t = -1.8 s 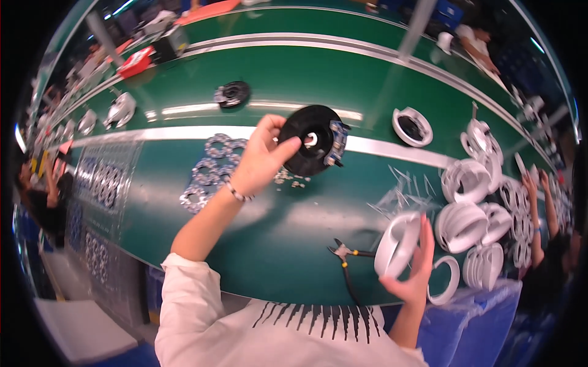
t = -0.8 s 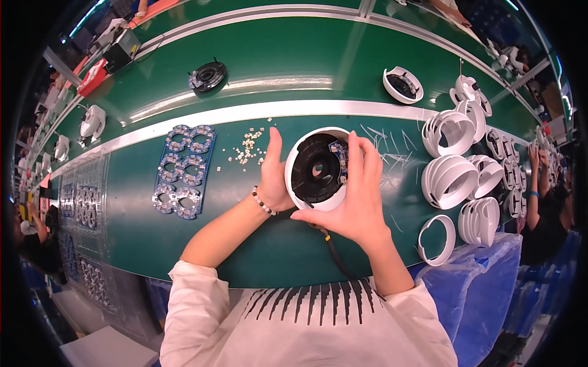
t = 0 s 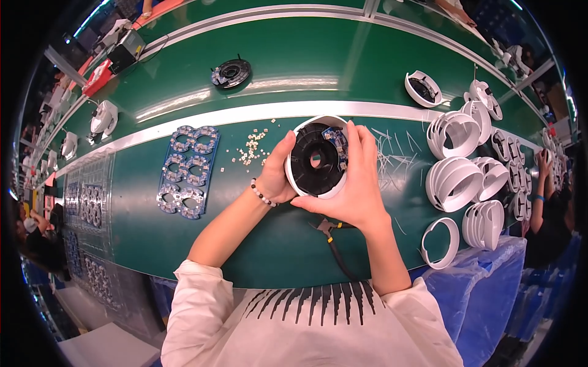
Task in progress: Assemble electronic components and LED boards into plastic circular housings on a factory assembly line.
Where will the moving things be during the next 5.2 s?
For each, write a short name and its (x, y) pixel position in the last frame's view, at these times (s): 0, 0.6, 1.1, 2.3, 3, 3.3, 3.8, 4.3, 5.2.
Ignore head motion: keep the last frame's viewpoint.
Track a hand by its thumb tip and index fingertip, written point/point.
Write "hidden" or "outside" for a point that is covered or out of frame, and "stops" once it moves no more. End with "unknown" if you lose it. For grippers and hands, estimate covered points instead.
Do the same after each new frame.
black disc with blue circuit board: (317, 160) (315, 158) (313, 158) (371, 188) (370, 176) (362, 180) (360, 192) (277, 64) (328, 63)
white plastic ring housing: (319, 159) (316, 158) (317, 156) (375, 174) (374, 158) (365, 171) (363, 179) (280, 65) (329, 63)
left hand: (285, 127)/(329, 128) (292, 136)/(328, 131) (284, 123)/(322, 134) (368, 183)/(376, 139) (343, 172)/(343, 131) (339, 174)/(353, 152) (340, 185)/(334, 162) (224, 83)/(231, 67) (342, 66)/(344, 53)
right hand: (300, 199)/(354, 121) (299, 196)/(343, 120) (332, 186)/(323, 174) (380, 197)/(401, 167) (383, 188)/(404, 153) (370, 197)/(385, 161) (375, 201)/(396, 171) (418, 244)/(433, 241) (395, 269)/(422, 232)

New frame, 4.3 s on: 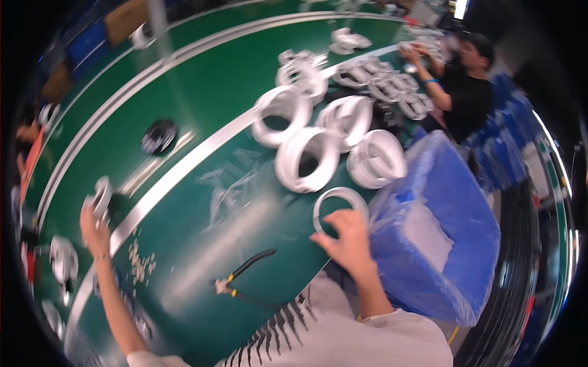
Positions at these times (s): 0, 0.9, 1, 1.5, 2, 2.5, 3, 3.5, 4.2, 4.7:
black disc with blue circuit board: (98, 198) (115, 177) stops
white plastic ring housing: (100, 197) (115, 176) stops
black disc with blue circuit board: (159, 137) (159, 137) (178, 134) (183, 148) (177, 174) (195, 231) (185, 242) (175, 246) (166, 141) (202, 110)
white plastic ring housing: (340, 213) (340, 213) (340, 213) (316, 233) (320, 238) (197, 236) (184, 250) (173, 251) (165, 142) (203, 108)
black and yellow cutting pliers: (228, 285) (228, 285) (228, 285) (228, 285) (228, 285) (228, 285) (228, 285) (228, 285) (228, 285) (223, 262)
left hand: (96, 219)/(91, 204) (170, 128)/(166, 114) (173, 130)/(169, 115) (167, 150)/(172, 144) (155, 207)/(143, 178) (170, 271)/(178, 225) (138, 237)/(161, 217) (128, 256)/(155, 223) (137, 156)/(140, 152) (142, 168)/(131, 164)
right hand: (318, 235)/(329, 222) (319, 266)/(315, 221) (326, 259)/(323, 231) (302, 260)/(308, 220) (318, 270)/(326, 208) (203, 285)/(198, 191) (196, 298)/(159, 218) (189, 293)/(157, 212) (290, 305)/(257, 254) (265, 247)/(247, 232)

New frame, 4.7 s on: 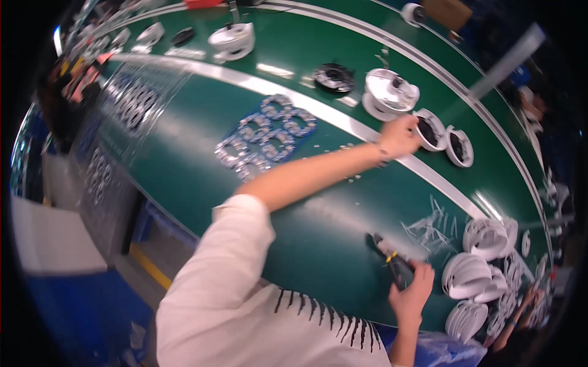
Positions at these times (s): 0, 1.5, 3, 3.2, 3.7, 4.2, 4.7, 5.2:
black disc with blue circuit board: (334, 78) (334, 78) (378, 169) (345, 190) (330, 159) (344, 166) (410, 224) (418, 227)
white plastic ring housing: (469, 276) hidden (474, 287) (474, 279) (382, 260) (380, 257) (400, 225) (402, 225)
black and yellow cutting pliers: (390, 256) (479, 80) (358, 269) stops
left hand: (427, 137)/(421, 119) (416, 134)/(413, 133) (329, 141)/(335, 134) (295, 174)/(301, 161) (303, 167)/(302, 149) (311, 171)/(308, 154) (354, 206)/(378, 193) (367, 165)/(397, 188)
right hand: (406, 282)/(419, 265) (491, 107)/(495, 93) (482, 284)/(477, 293) (483, 282)/(478, 288) (391, 295)/(400, 282) (356, 277)/(407, 236) (349, 250)/(424, 202) (347, 250)/(417, 193)

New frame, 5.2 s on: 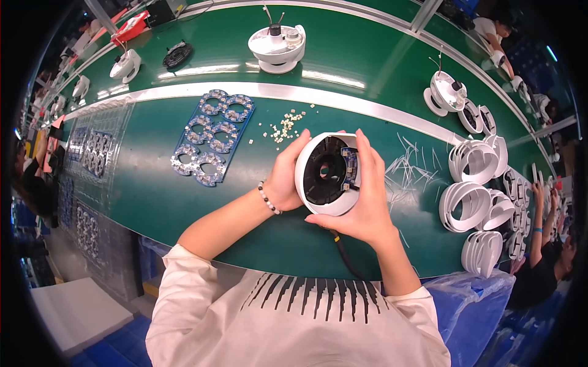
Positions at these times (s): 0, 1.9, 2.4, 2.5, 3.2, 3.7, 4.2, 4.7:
black disc with blue circuit board: (327, 172) (407, 85) (455, 103) stops
white plastic ring housing: (331, 174) (410, 85) (459, 105) stops
black and yellow cutting pliers: (335, 236) (335, 236) (335, 236) (335, 236) (335, 236) (367, 212) (418, 36) (409, 55)
left hand: (303, 125)/(345, 137) (384, 72)/(362, 67) (365, 115)/(343, 89) (360, 116)/(339, 87) (313, 108)/(293, 71) (345, 74)/(337, 37) (380, 60)/(377, 52) (396, 58)/(395, 55)

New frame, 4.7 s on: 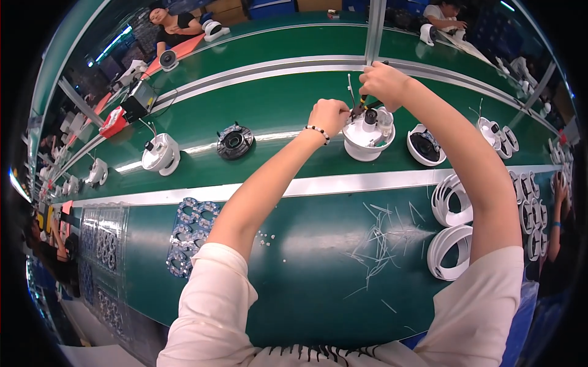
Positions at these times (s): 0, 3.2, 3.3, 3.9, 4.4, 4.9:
black disc with blue circuit board: (235, 141) (235, 141) (235, 141) (344, 136) (316, 177) (286, 297)
black and yellow cutting pliers: (360, 106) hidden (390, 324) (300, 312) (294, 312) (289, 104)
right hand: (389, 103)/(372, 96) (430, 321)/(441, 302) (374, 320)/(386, 303) (313, 322)/(310, 301) (307, 322)/(304, 301) (324, 122)/(309, 93)

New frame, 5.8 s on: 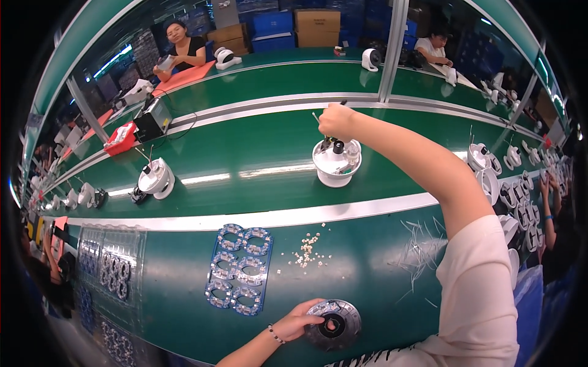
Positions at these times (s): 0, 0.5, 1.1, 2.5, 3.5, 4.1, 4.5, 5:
black disc with blue circuit board: (333, 324) (335, 322) (363, 280) (358, 245) (370, 280) (369, 268) (361, 263) (375, 276)
white plastic ring housing: (475, 251) (475, 251) (475, 251) (394, 305) (372, 293) (380, 277) (402, 268) (378, 275)
black and yellow cutting pliers: (328, 140) (358, 128) (409, 315) stops
left hand: (323, 319)/(332, 303) (325, 316)/(334, 301) (310, 274)/(325, 248) (316, 244)/(330, 230) (342, 255)/(373, 257) (341, 269)/(366, 251) (345, 282)/(353, 241) (345, 248)/(373, 252)
right hand: (345, 133)/(337, 131) (382, 138)/(375, 122) (381, 331)/(389, 311) (391, 336)/(406, 280) (370, 325)/(392, 262) (370, 309)/(410, 250) (391, 309)/(426, 239) (370, 311)/(413, 241)

